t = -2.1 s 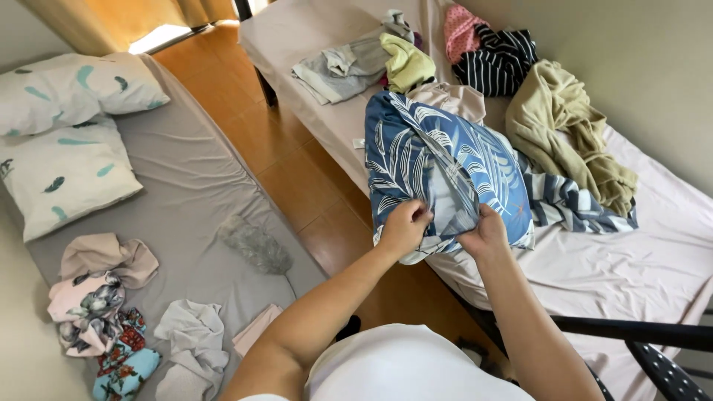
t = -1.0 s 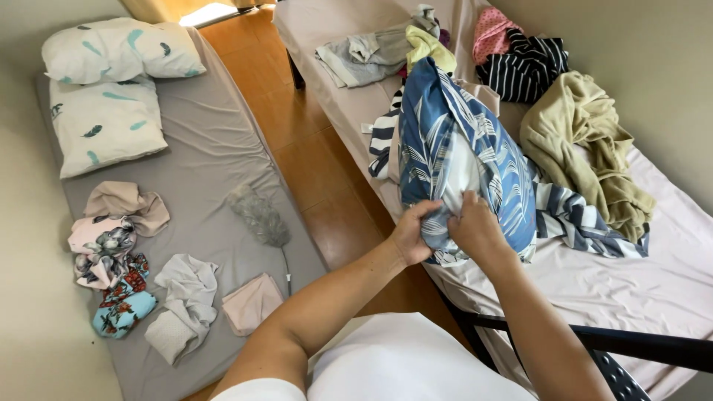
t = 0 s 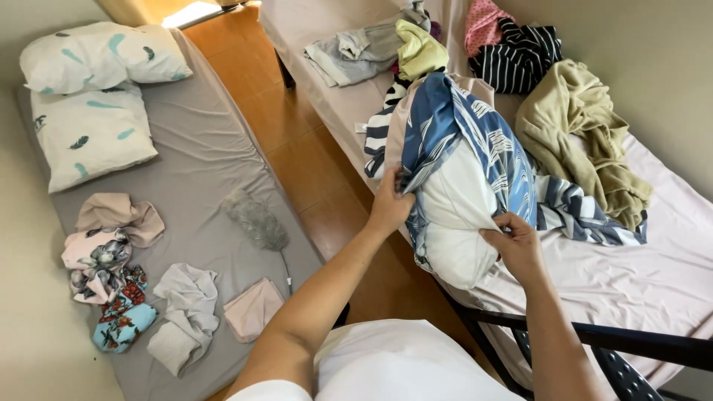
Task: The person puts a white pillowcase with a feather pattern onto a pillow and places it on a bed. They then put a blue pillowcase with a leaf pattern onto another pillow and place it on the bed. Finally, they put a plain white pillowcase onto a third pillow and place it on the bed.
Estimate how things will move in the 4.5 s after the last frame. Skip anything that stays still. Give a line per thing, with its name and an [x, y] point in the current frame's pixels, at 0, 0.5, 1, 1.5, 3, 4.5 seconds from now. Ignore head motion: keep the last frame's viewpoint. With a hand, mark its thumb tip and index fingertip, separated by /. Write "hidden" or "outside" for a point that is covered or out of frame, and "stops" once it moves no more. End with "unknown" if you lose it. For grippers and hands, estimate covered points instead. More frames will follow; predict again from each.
blue leaf-pattern pillowcase: [474, 139] [478, 144] [477, 153] [489, 168] [461, 165] [525, 168]
plain white pillow: [459, 206] [454, 205] [458, 237] [443, 232] [407, 236] [487, 151]
left hand: [412, 192]/[405, 167] [423, 152]/[420, 139] [454, 176]/[436, 164] [423, 126]/[415, 131] [417, 163]/[421, 160] [444, 189]/[443, 156]
right hand: [483, 231]/[488, 231] [473, 235]/[481, 231] [456, 174]/[475, 162] [455, 209]/[466, 217] [426, 185]/[426, 168] [474, 196]/[511, 178]

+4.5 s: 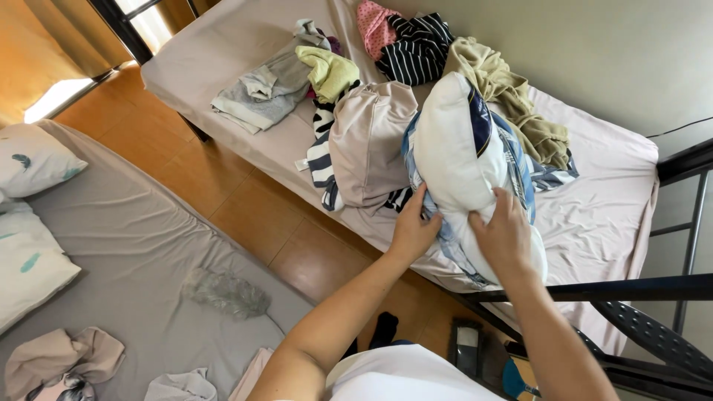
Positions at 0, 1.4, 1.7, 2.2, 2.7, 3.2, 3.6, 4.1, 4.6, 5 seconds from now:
blue leaf-pattern pillowcase: [507, 173] [492, 129] [482, 120] [464, 122] [448, 136] [423, 136] [413, 143] [400, 148] [409, 163] [441, 191]
plain white pillow: [466, 167] [441, 113] [434, 102] [396, 80] [381, 87] [344, 96] [318, 134] [317, 152] [331, 164] [365, 152]
left hand: [438, 214]/[424, 182] [463, 189]/[433, 156] [467, 172]/[424, 141] [415, 143]/[410, 127] [392, 152]/[390, 145] [317, 142]/[295, 124] [335, 123]/[297, 103] [323, 122]/[322, 129] [367, 157]/[360, 170] [384, 180]/[376, 186]
right hand: [471, 214]/[497, 186] [477, 185]/[488, 181] [473, 172]/[468, 171] [449, 146]/[453, 147] [458, 150]/[451, 145] [411, 140]/[414, 141] [387, 148]/[382, 154] [353, 167]/[367, 159] [363, 129]/[370, 114] [445, 121]/[441, 120]

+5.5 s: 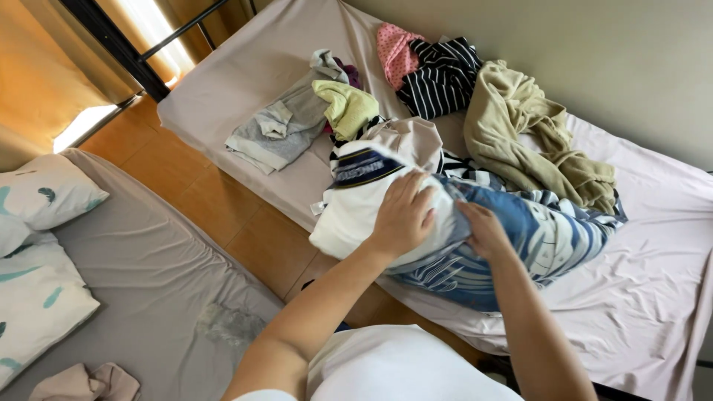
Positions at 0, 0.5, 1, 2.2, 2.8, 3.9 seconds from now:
blue leaf-pattern pillowcase: [518, 245] [510, 243] [516, 242] [503, 248] [510, 271] [533, 274]
plain white pillow: [390, 212] [387, 241] [409, 246] [396, 216] [396, 224] [410, 194]
left hand: [434, 208]/[435, 188] [421, 225]/[401, 217] [418, 217]/[403, 219] [423, 254]/[428, 226] [453, 241]/[450, 236] [446, 211]/[436, 209]
right hand: [461, 202]/[454, 204] [455, 205]/[450, 206] [509, 209]/[503, 211] [485, 214]/[469, 211] [449, 259]/[460, 252] [472, 242]/[478, 229]

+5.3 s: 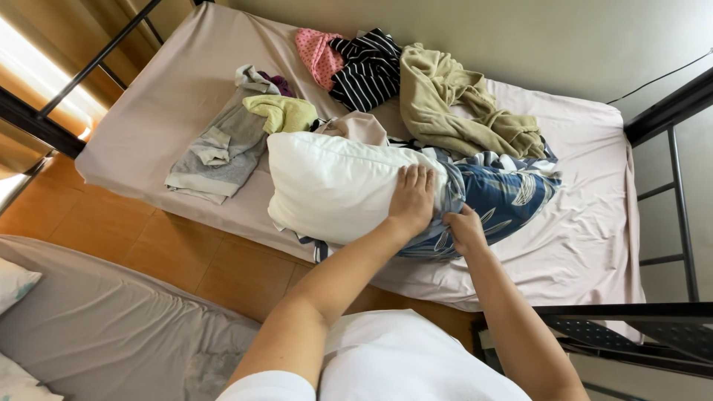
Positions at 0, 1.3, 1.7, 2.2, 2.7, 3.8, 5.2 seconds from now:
blue leaf-pattern pillowcase: [496, 203] [486, 204] [490, 181] [477, 164] [471, 197] [453, 242] [458, 208]
plain white pillow: [356, 189] [354, 200] [359, 170] [354, 179] [357, 181] [364, 170] [333, 138]
left hand: [431, 194]/[430, 167] [413, 183]/[405, 176] [393, 236]/[391, 213] [406, 206]/[408, 196] [416, 196]/[418, 185] [396, 198]/[401, 193] [410, 173]/[415, 165]
right hand: [445, 216]/[445, 206] [418, 243]/[425, 255] [440, 220]/[433, 212] [441, 178]/[416, 177] [414, 217]/[427, 214] [441, 206]/[430, 205] [428, 194]/[422, 176]

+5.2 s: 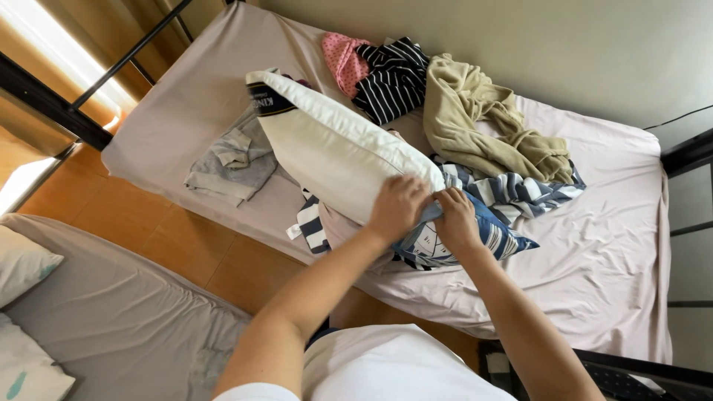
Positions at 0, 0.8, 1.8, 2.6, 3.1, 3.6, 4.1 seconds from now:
blue leaf-pattern pillowcase: [468, 232] [447, 243] [456, 282] stops
plain white pillow: [345, 154] [344, 163] [360, 155] [379, 170] [435, 187] [441, 189] [443, 202]
left hand: [422, 195]/[427, 186] [370, 146]/[360, 153] [399, 239]/[390, 213] [413, 230]/[385, 202] [429, 268]/[393, 248] [417, 253]/[409, 254] [450, 279]/[446, 281]
right hand: [438, 216]/[433, 197] [488, 265]/[475, 250] [454, 186]/[460, 182] [460, 223]/[462, 229] [489, 264]/[484, 263] [443, 276]/[446, 260] [465, 270]/[479, 280]

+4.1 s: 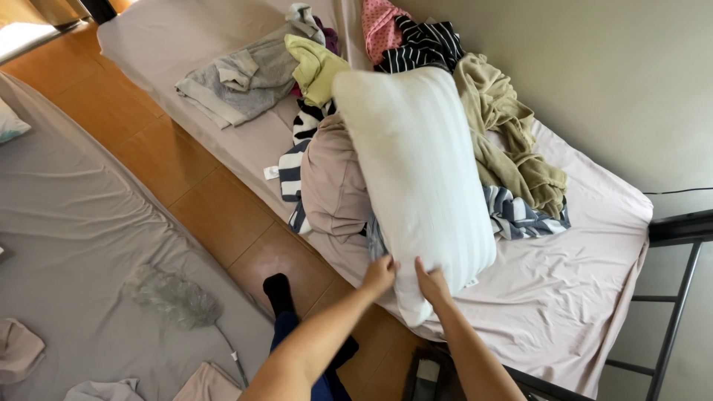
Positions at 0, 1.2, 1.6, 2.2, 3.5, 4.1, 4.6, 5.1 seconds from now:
plain white pillow: [418, 184] [345, 188] [345, 188] hidden hidden hidden hidden hidden
left hand: [400, 261]/[395, 263] [220, 205]/[217, 206] [83, 199]/[79, 201] outside outside outside outside outside
right hand: [417, 258]/[426, 274] [249, 210]/[247, 203] [105, 190]/[101, 191] outside outside outside outside outside

